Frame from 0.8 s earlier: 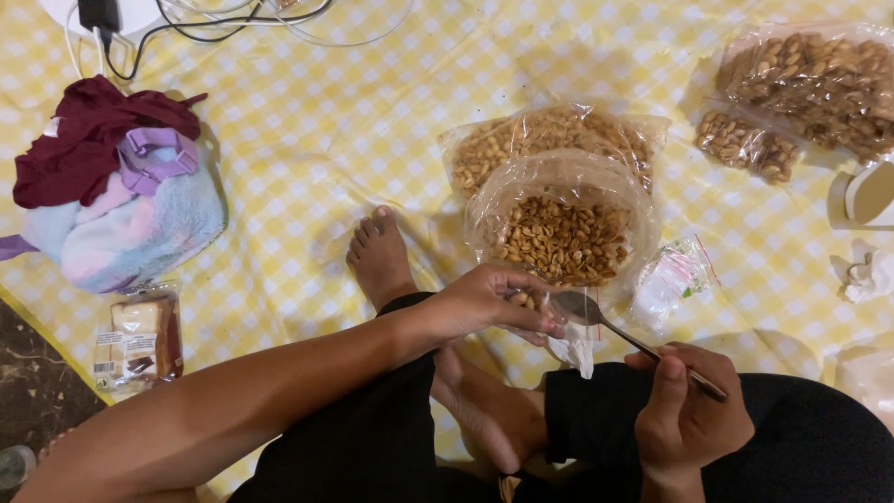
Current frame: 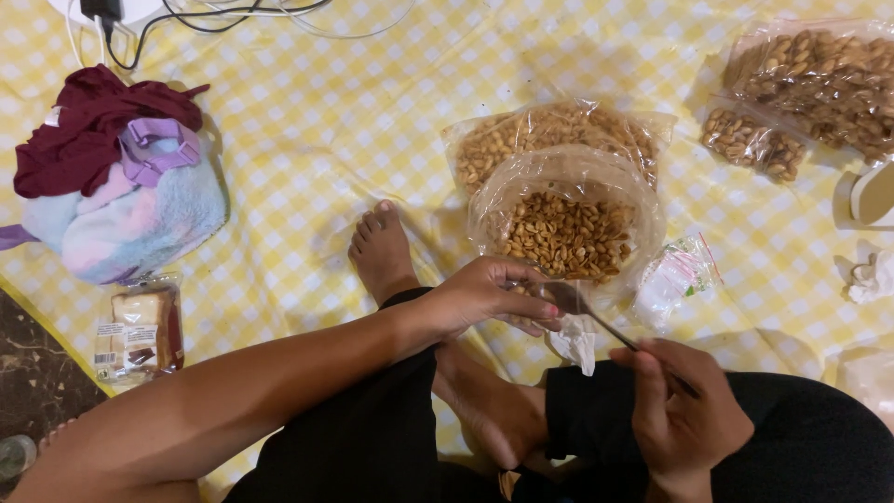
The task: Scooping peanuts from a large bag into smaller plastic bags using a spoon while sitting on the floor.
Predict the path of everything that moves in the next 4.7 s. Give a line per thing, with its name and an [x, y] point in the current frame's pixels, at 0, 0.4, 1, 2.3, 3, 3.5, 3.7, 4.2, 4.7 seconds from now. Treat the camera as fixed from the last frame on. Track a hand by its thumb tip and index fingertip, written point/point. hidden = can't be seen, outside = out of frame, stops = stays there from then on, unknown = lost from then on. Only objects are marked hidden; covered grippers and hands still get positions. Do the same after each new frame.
metal spoon: [619, 335] [623, 339] [622, 337] [576, 261] [564, 267] [589, 272] [613, 281] [589, 308] [620, 287]
small clear zip bag partly filled with peanuts: [532, 306] [531, 300] [531, 303] [497, 288] [491, 278] [492, 280] [497, 288] [499, 301] [501, 298]
left hand: [547, 313]/[558, 303] [543, 298]/[548, 293] [547, 293]/[555, 296] [498, 226]/[547, 247] [492, 213]/[528, 237] [501, 220]/[526, 242] [513, 232]/[536, 261] [523, 251]/[544, 288] [518, 248]/[547, 283]
right hand: [647, 352]/[659, 346] [646, 356]/[662, 354] [651, 351]/[659, 350] [590, 271]/[591, 267] [582, 273]/[573, 269] [615, 281]/[611, 277] [644, 286]/[636, 284] [624, 314]/[615, 308] [654, 303]/[647, 294]

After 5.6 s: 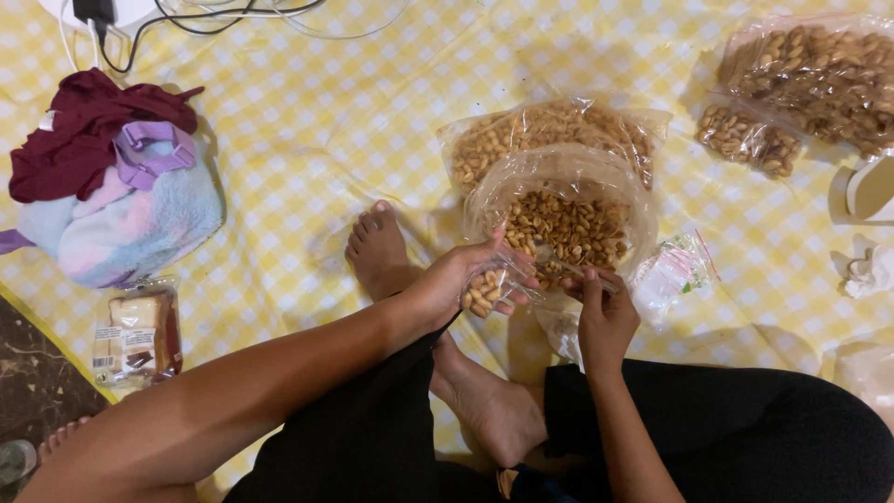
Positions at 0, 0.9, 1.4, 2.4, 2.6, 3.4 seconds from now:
metal spoon: [571, 270] [609, 284] [573, 304] [613, 313] [617, 313] [629, 301]
small clear zip bag partly filled with peanuts: [492, 286] [495, 293] [497, 300] [505, 310] stops
left hand: [501, 217]/[532, 270] [509, 237]/[535, 280] [515, 247]/[540, 283] [532, 317]/[549, 310] [533, 318]/[550, 314] [535, 310]/[548, 315]
right hand: [594, 274]/[583, 271] [646, 292]/[633, 286] [608, 313]/[599, 303] [655, 323]/[639, 315] [661, 320]/[643, 314] [680, 301]/[664, 299]

